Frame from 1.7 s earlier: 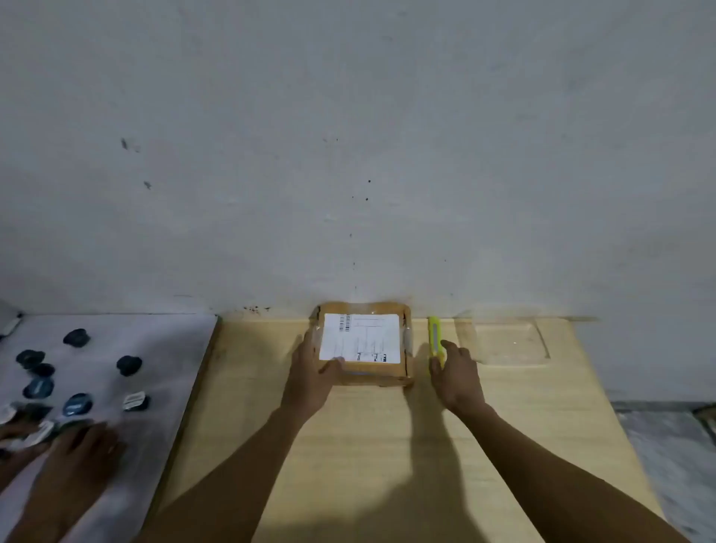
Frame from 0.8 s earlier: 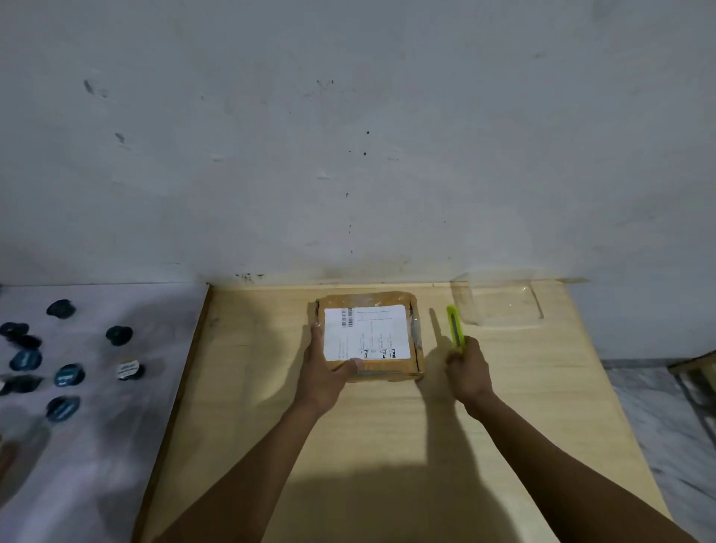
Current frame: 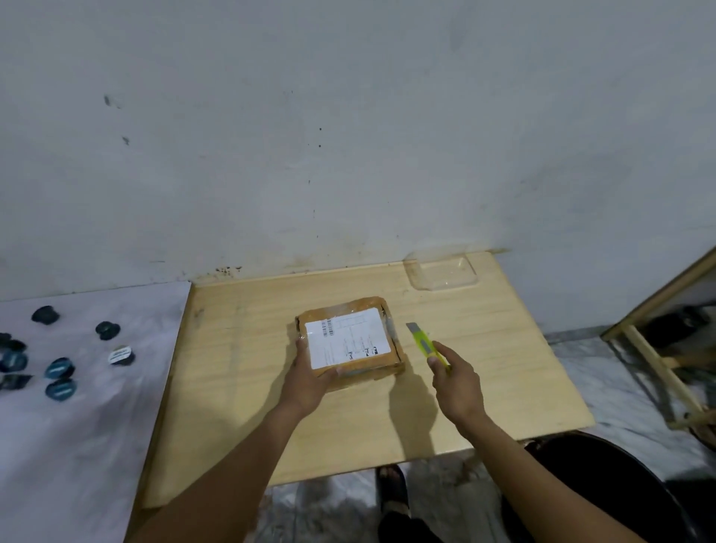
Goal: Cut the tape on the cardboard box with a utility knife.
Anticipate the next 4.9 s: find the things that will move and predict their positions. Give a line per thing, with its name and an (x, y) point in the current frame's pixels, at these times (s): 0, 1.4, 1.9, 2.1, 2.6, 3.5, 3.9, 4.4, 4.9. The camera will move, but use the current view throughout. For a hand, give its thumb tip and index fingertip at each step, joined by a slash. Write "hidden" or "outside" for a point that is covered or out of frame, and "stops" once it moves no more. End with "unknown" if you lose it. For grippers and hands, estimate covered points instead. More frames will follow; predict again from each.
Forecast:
brown cardboard box with white label: (349, 340) (351, 337) (346, 324) (338, 324) (314, 336) (313, 336) (315, 336) (347, 326) (340, 320)
yellow-green utility knife: (428, 347) (420, 362) (447, 333) (433, 332) (387, 330) (368, 328) (374, 349) (423, 321) (406, 303)
left hand: (343, 369)/(309, 335) (342, 369)/(309, 327) (394, 355)/(378, 326) (373, 368)/(370, 336) (293, 377)/(290, 343) (329, 373)/(292, 327) (329, 374)/(293, 329) (341, 360)/(334, 312) (370, 364)/(351, 318)
right hand: (432, 354)/(432, 342) (425, 365)/(418, 353) (452, 338)/(448, 325) (438, 338)/(432, 325) (394, 334)/(385, 322) (376, 329)/(368, 324) (384, 351)/(375, 346) (434, 323)/(425, 318) (413, 303)/(406, 298)

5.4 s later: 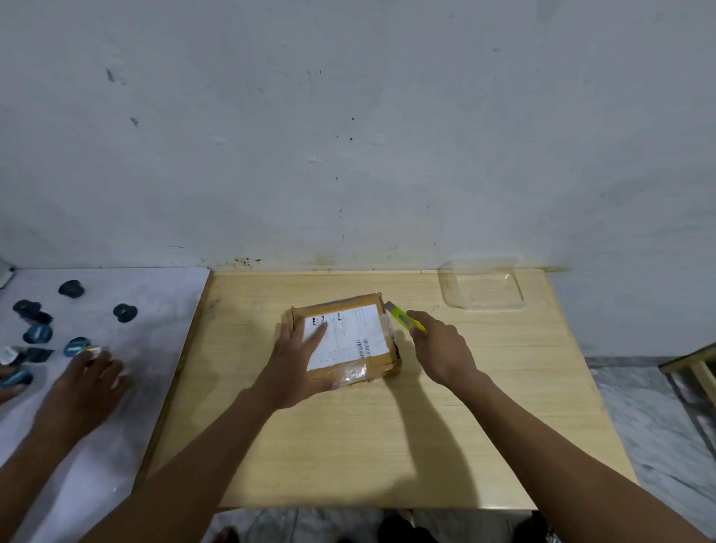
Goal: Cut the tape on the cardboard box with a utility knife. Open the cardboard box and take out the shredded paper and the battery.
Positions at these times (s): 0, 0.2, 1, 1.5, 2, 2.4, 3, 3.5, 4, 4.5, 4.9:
brown cardboard box with white label: (345, 339) (346, 338) (359, 341) (370, 342) (370, 343) (370, 343) (370, 339) (368, 334) (367, 334) (366, 330) (369, 337)
yellow-green utility knife: (408, 321) (402, 321) (412, 376) (453, 378) (460, 380) (468, 379) (433, 308) (427, 294) stops
left hand: (343, 387)/(321, 322) (349, 383)/(302, 316) (351, 371)/(312, 318) (365, 375)/(321, 330) (355, 379)/(327, 333) (355, 380)/(326, 334) (354, 375)/(326, 334) (354, 369)/(322, 325) (349, 376)/(316, 323) (347, 373)/(320, 323) (342, 372)/(323, 326)
right hand: (415, 326)/(407, 311) (412, 326)/(402, 311) (429, 390)/(414, 375) (456, 379)/(458, 394) (467, 393)/(456, 390) (473, 395)/(464, 385) (433, 320)/(433, 321) (433, 302)/(437, 301) (408, 371)/(404, 338) (422, 349)/(413, 347) (412, 303)/(413, 311)

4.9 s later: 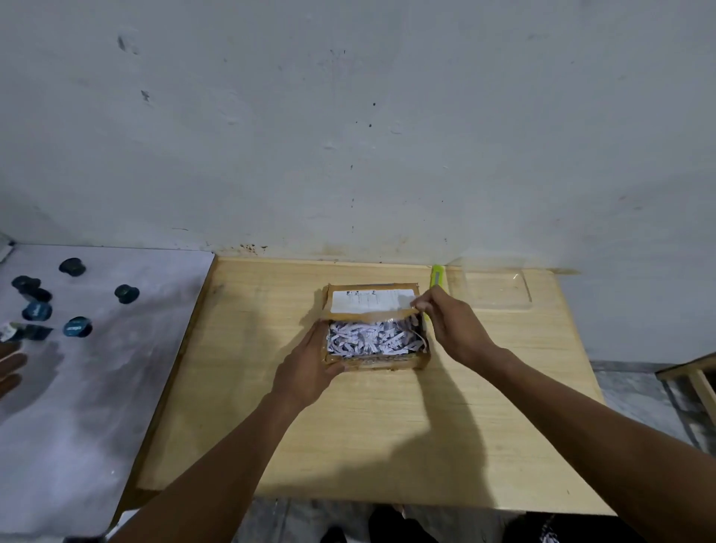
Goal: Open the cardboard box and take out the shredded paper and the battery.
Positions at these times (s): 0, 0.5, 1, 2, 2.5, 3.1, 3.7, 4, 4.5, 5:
brown cardboard box with white label: (376, 331) (376, 314) (377, 310) (357, 311) stops
bunch of white shredded paper: (375, 339) (375, 339) (375, 339) (373, 314) (353, 317) (352, 296) (445, 398) (466, 413) (463, 394) (475, 387)
left hand: (347, 365)/(329, 318) (349, 367)/(324, 315) (353, 352)/(326, 305) (367, 340)/(360, 291) (351, 344)/(340, 303) (354, 327)/(343, 276) (426, 416)/(419, 360) (444, 432)/(437, 382) (435, 414)/(433, 351) (439, 420)/(453, 396)
right hand: (423, 299)/(422, 307) (418, 252)/(408, 227) (401, 260)/(413, 229) (373, 342)/(377, 294) (356, 343)/(356, 296) (357, 328)/(357, 280) (456, 420)/(443, 358) (463, 437)/(456, 386) (465, 421)/(457, 355) (479, 438)/(464, 418)

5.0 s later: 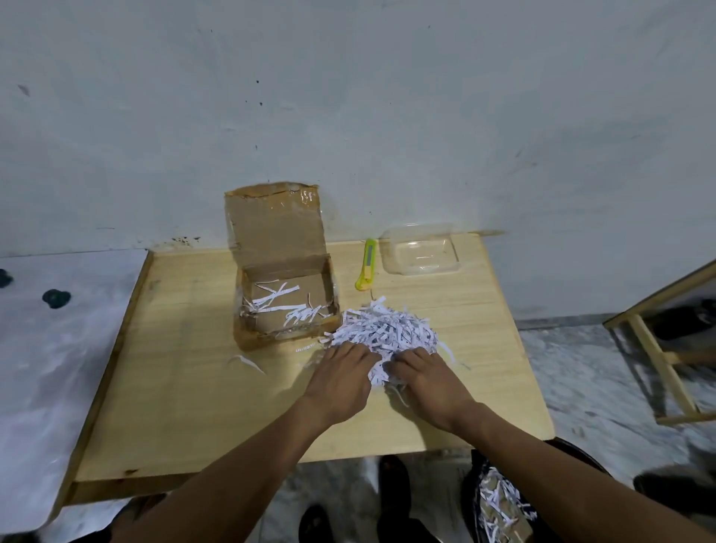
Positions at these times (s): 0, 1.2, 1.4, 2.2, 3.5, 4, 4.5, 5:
bunch of white shredded paper: (383, 339) (379, 347) (378, 345) (379, 347) (379, 357) (386, 355) (386, 353) (383, 344)
green battery with cardboard strip: hidden hidden hidden (380, 369) (417, 298) (467, 292) (471, 294) (466, 291)
left hand: (364, 377)/(378, 355) (352, 367)/(360, 346) (350, 369)/(362, 358) (344, 367)/(355, 351) (338, 367)/(343, 352) (340, 367)/(343, 354) (341, 370)/(347, 360) (360, 356)/(377, 340)
right hand: (399, 388)/(389, 373) (408, 377)/(405, 373) (394, 382)/(383, 372) (405, 375)/(408, 368) (427, 310)/(417, 315) (474, 296)/(465, 313) (479, 306)/(487, 307) (397, 352)/(382, 338)

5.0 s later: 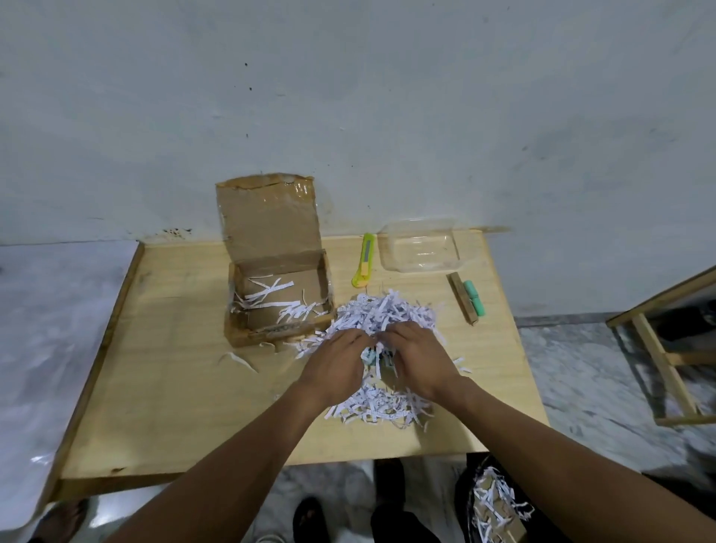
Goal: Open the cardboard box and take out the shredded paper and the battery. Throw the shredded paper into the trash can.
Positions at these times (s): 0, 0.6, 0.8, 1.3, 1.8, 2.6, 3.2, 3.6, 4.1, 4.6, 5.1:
bunch of white shredded paper: (378, 345) (384, 333) (386, 335) (381, 337) (382, 339) (389, 348) (389, 348) (372, 352) (375, 369) (379, 364) (376, 362)
green battery with black band and cardboard strip: (377, 356) (377, 356) (377, 356) (362, 361) (379, 350) (486, 281) (468, 294) stops
left hand: (354, 357)/(372, 340) (346, 362)/(366, 340) (344, 366)/(357, 336) (333, 364)/(348, 337) (321, 377)/(335, 346) (335, 369)/(341, 345) (331, 363)/(340, 348) (334, 371)/(304, 345) (328, 370)/(307, 346) (392, 416)/(356, 337) (378, 384)/(355, 328)
right hand: (392, 355)/(377, 338) (385, 362)/(377, 347) (403, 388)/(387, 359) (373, 370)/(366, 346) (369, 361)/(378, 334) (480, 284)/(488, 283) (462, 291)/(466, 278) (386, 293)/(388, 274) (414, 349)/(408, 324) (386, 341)/(389, 304) (383, 381)/(380, 330)

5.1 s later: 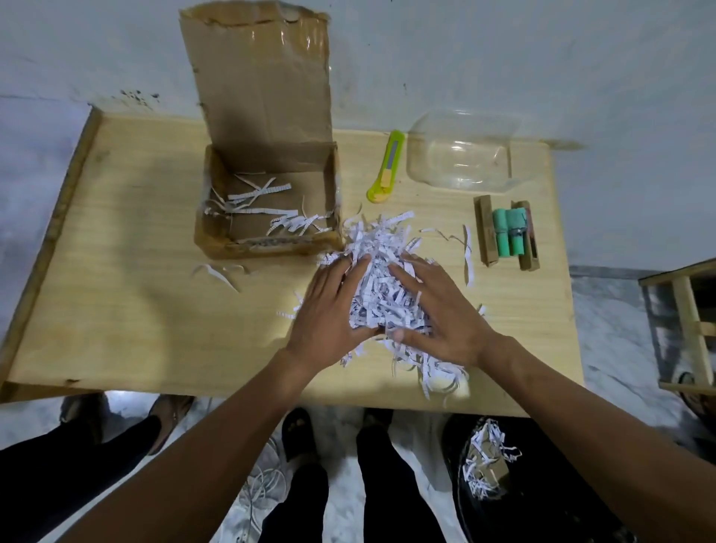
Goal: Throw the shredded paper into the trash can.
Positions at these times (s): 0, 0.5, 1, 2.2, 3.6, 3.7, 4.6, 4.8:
bunch of white shredded paper: (385, 299) (385, 293) (402, 283) (598, 530) (500, 486) stops
loose white paper scraps: (465, 252) (465, 252) (465, 252) (465, 252) (465, 252) (465, 252) (387, 269) (360, 279)
left hand: (385, 325)/(365, 254) (362, 268)/(363, 247) (387, 257)/(386, 235) (631, 519)/(631, 500) (306, 329)/(311, 297) (309, 324)/(310, 292) (306, 319)/(313, 294) (297, 322)/(313, 297)
right hand: (392, 324)/(396, 260) (410, 270)/(402, 242) (425, 266)/(416, 241) outside/(650, 527) (374, 378)/(395, 331) (374, 353)/(390, 310) (381, 268)/(388, 241) (360, 287)/(357, 275)

